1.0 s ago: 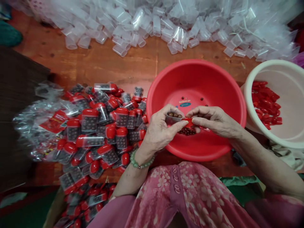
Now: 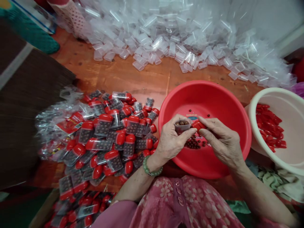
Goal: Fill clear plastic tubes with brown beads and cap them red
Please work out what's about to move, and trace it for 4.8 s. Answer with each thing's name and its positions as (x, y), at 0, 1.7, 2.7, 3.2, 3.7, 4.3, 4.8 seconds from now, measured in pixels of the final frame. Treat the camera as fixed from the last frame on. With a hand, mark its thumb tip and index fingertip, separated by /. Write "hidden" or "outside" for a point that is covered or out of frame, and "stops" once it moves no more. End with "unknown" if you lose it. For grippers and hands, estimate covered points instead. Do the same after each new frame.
red plastic basin: (205, 129) (205, 129) (205, 129) (205, 129) (197, 119) (203, 116) (202, 116)
clear plastic tube: (182, 127) (191, 129) (133, 128) (106, 128) stops
red tube cap: (198, 126) (193, 121) (135, 120) (108, 119) stops
clear plastic tube: hidden hidden (212, 140) (212, 140) (210, 140) (204, 148) hidden
left hand: (200, 130)/(190, 128) (209, 138)/(199, 137) unknown
right hand: (200, 130)/(198, 117) (187, 137)/(186, 116) (218, 125)/(213, 123) (215, 133)/(212, 134) (211, 131)/(213, 125) (206, 149)/(204, 150) (219, 140)/(216, 143)

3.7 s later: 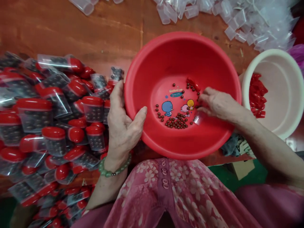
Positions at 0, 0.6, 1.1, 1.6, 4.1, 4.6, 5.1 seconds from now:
red plastic basin: (182, 95) (193, 89) (194, 85) (197, 82) (198, 97) (190, 84) (203, 85)
clear plastic tube: (198, 118) (191, 128) hidden hidden (183, 115) (181, 122) (180, 127)
red tube cap: (194, 85) (194, 85) (194, 85) (194, 85) (153, 104) (158, 102) (172, 98)
left hand: (151, 109)/(127, 80) (148, 127)/(112, 97) (156, 130)/(121, 92) (156, 124)/(126, 91) (160, 104)/(160, 98) (169, 100)/(166, 84) (173, 100)/(174, 82)
right hand: (199, 108)/(201, 102) (193, 129)/(191, 130) (207, 118)/(203, 121) unknown

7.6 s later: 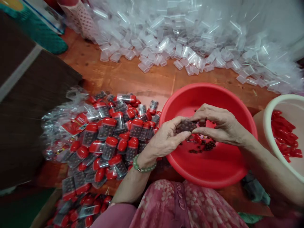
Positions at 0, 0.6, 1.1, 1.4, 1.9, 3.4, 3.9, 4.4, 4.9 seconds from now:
clear plastic tube: (186, 127) (186, 125) (187, 127) (184, 125) (182, 126) (195, 140) (193, 137) stops
red tube cap: (200, 137) (200, 137) (200, 137) (199, 134) (199, 128) (210, 148) (208, 140) (215, 131) (201, 132)
left hand: (195, 133)/(196, 124) (193, 131)/(192, 124) (194, 135)/(194, 127) (194, 131)/(191, 123) (192, 130)/(192, 119) (206, 147)/(203, 145) (203, 142)/(201, 140) (203, 141)/(201, 136) (209, 143)/(206, 136)
right hand: (194, 132)/(191, 125) (198, 123)/(195, 119) (205, 132)/(205, 132) (197, 139)/(193, 132) (208, 138)/(201, 135) (213, 145)/(204, 142) (214, 140)/(204, 137) (211, 133)/(211, 123) (199, 130)/(203, 127)

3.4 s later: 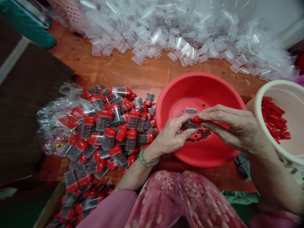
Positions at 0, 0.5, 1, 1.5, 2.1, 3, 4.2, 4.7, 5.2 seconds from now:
clear plastic tube: (189, 124) (187, 122) (187, 121) (188, 120) (190, 120) (191, 119) (189, 118) (191, 119) (186, 119)
red tube cap: (198, 120) (195, 116) (202, 108) (192, 111) (194, 112) (195, 112) (192, 111) (194, 112) (188, 111)
left hand: (199, 129)/(196, 129) (196, 126)/(195, 124) (196, 123)/(194, 120) (201, 124)/(198, 120) (200, 122)/(197, 119) (202, 122)/(197, 125) (201, 117)/(195, 123) (206, 119)/(199, 125) (202, 120)/(196, 121)
right hand: (204, 125)/(195, 122) (206, 121)/(196, 118) (202, 115)/(201, 104) (191, 114)/(194, 109) (194, 116)/(196, 109) (193, 126)/(188, 102) (181, 137)/(189, 103) (188, 127)/(193, 104) (185, 128)/(187, 103)

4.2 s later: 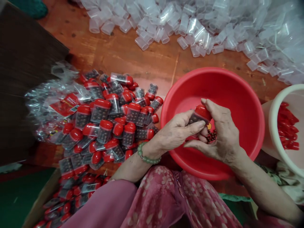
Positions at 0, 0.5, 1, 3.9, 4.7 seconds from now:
left hand: (216, 123)/(204, 127) (222, 127)/(208, 130) (216, 126)/(205, 125) (208, 57)/(207, 54) (241, 78)/(240, 76)
right hand: (185, 139)/(202, 104) (194, 129)/(207, 106) (190, 130)/(198, 102) unknown

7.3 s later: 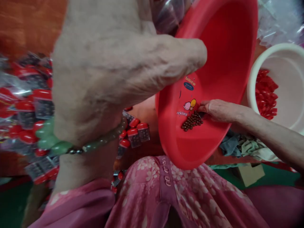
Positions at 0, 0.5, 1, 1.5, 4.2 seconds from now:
red plastic basin: hidden (235, 92) (200, 88) (193, 94) (193, 94)
clear plastic tube: hidden (180, 120) (176, 123) (196, 105) (177, 88)
clear plastic tube: hidden hidden (129, 46) hidden (208, 96)
right hand: (206, 113)/(200, 116) (184, 130)/(177, 129) (177, 130)/(170, 123) (193, 117)/(184, 105) unknown

